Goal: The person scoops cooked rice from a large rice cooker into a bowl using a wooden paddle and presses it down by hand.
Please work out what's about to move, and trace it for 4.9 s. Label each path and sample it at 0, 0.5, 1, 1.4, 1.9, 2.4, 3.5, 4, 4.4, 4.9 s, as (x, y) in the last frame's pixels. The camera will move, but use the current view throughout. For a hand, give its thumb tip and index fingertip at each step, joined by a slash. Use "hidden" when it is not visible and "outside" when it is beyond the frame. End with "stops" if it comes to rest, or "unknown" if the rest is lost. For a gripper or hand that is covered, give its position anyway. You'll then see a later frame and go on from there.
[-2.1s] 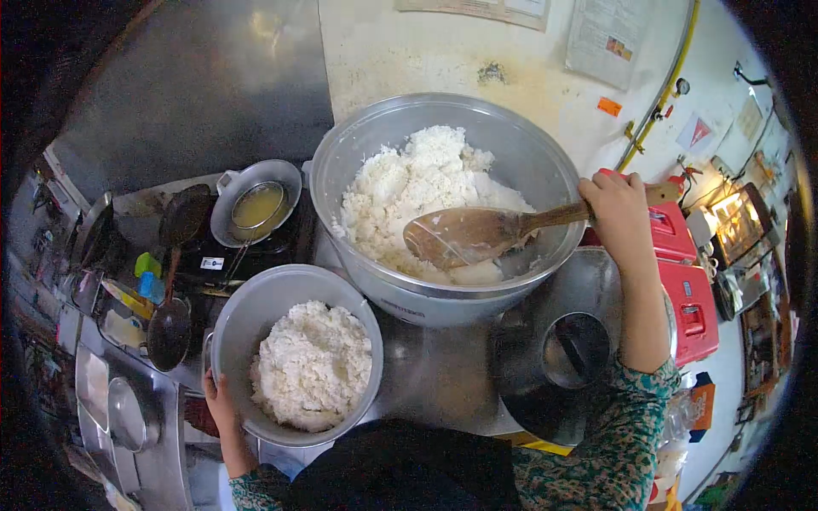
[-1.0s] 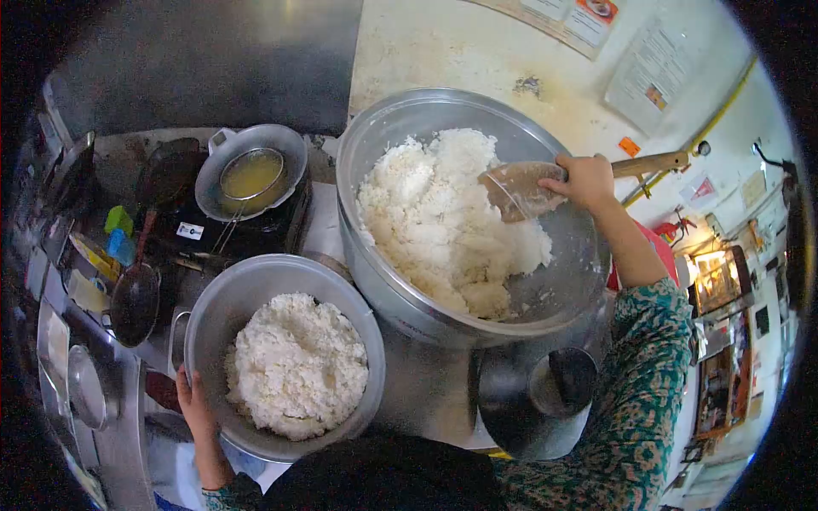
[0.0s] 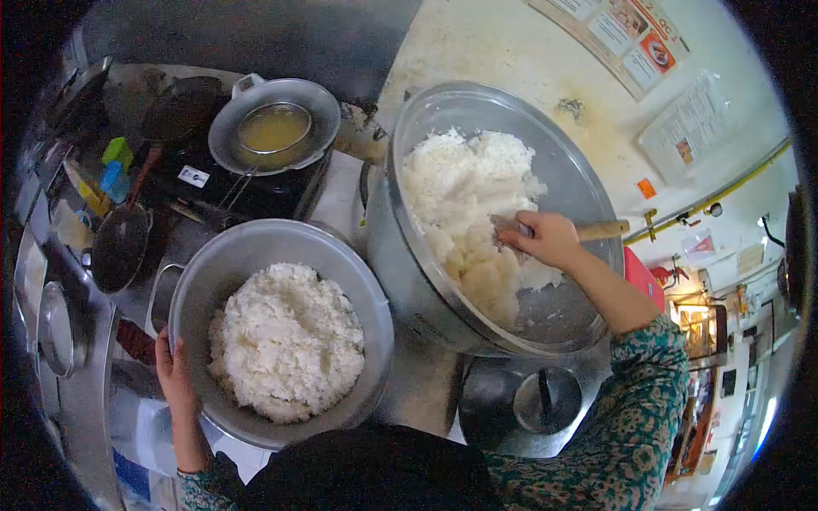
wooden rice paddle: (550, 235) (579, 243) (547, 262) (646, 208) (592, 224) (576, 247) (570, 278) (582, 285) (585, 282) (671, 359)
right hand: (503, 238)/(521, 230) (560, 228)/(569, 230) (520, 239)/(560, 239) (627, 194)/(661, 195) (555, 231)/(574, 222) (530, 242)/(548, 242) (534, 270)/(546, 263) (548, 267)/(561, 276) (575, 251)/(576, 266) (603, 370)/(635, 347)

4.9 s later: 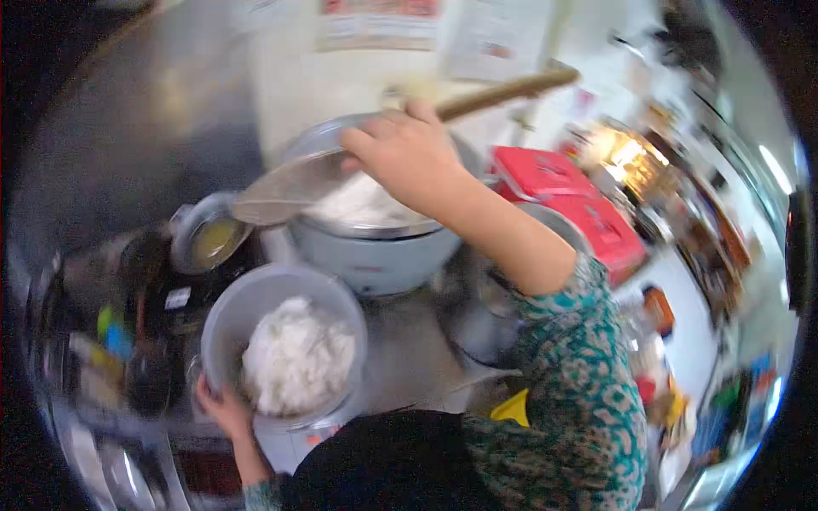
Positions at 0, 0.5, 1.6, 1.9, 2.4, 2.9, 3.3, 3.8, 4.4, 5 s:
wooden rice paddle: (390, 141) (423, 144) (449, 169) (441, 187) (431, 190) (439, 207) (432, 193) (426, 231) (350, 316) (331, 273)
right hand: (353, 166)/(356, 150) (420, 192)/(421, 191) (543, 117)/(529, 137) (538, 195)/(522, 205) (496, 179)/(499, 189) (473, 229)/(483, 226) (479, 243)/(487, 239) (499, 299)/(498, 284) (393, 304)/(382, 295) (341, 275)/(336, 261)

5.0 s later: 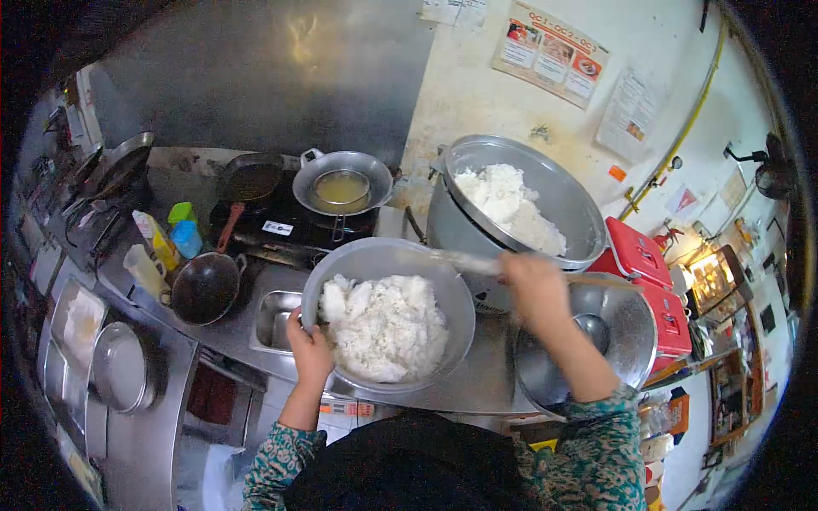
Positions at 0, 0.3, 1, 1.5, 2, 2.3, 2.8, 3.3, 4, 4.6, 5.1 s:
wooden rice paddle: (501, 268) (607, 198) (566, 178) (564, 201) (563, 223) (570, 229) (571, 237) (564, 231) (572, 207) (510, 206) (596, 196)
right hand: (509, 273)/(509, 261) (586, 189)/(599, 181) (551, 196)/(553, 180) (545, 219)/(552, 202) (536, 239)/(545, 230) (543, 242)/(551, 234) (540, 246)/(546, 238) (535, 221)/(533, 227) (563, 195)/(557, 200) (480, 209)/(497, 196) (568, 193)/(578, 187)

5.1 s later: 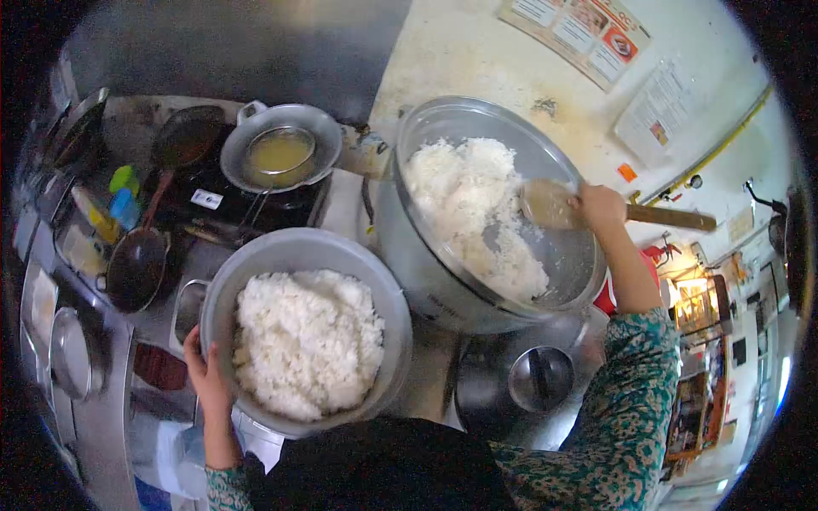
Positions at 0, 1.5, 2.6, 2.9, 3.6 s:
wooden rice paddle: (607, 210) (565, 228) (546, 202) (582, 224) (574, 255)
right hand: (572, 198)/(586, 192) (542, 223)/(532, 224) (538, 221)/(550, 193) (576, 225)/(567, 206) (527, 392)/(536, 379)

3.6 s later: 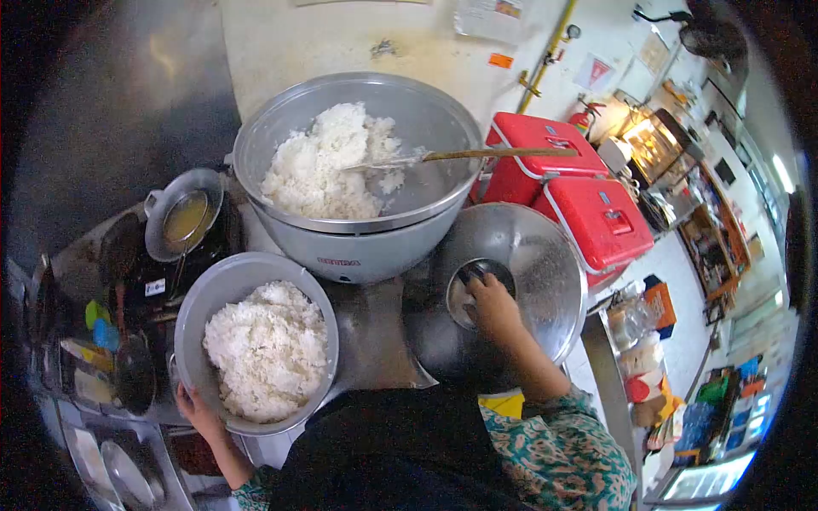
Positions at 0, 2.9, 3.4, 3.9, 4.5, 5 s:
steel rice cooker lid with black handle: (486, 294) (577, 180) stops

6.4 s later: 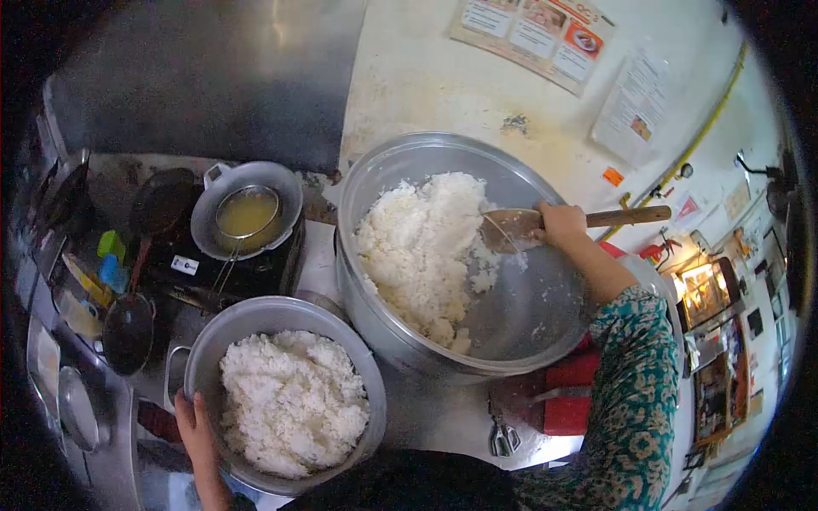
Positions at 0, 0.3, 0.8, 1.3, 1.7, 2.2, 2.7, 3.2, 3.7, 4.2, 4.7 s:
wooden rice paddle: (562, 222) (552, 223) (530, 237) (530, 257) (543, 272) (571, 259) (418, 365) (598, 290) (560, 138) (468, 124) (524, 169)
right hand: (535, 231)/(547, 211) (520, 235)/(531, 212) (494, 243)/(506, 231) (491, 259)/(501, 257) (512, 280)/(501, 269) (552, 245)/(544, 236) (384, 369)/(385, 356) (613, 333)/(593, 304) (537, 149)/(539, 148) (457, 157)/(461, 147) (487, 200)/(502, 187)

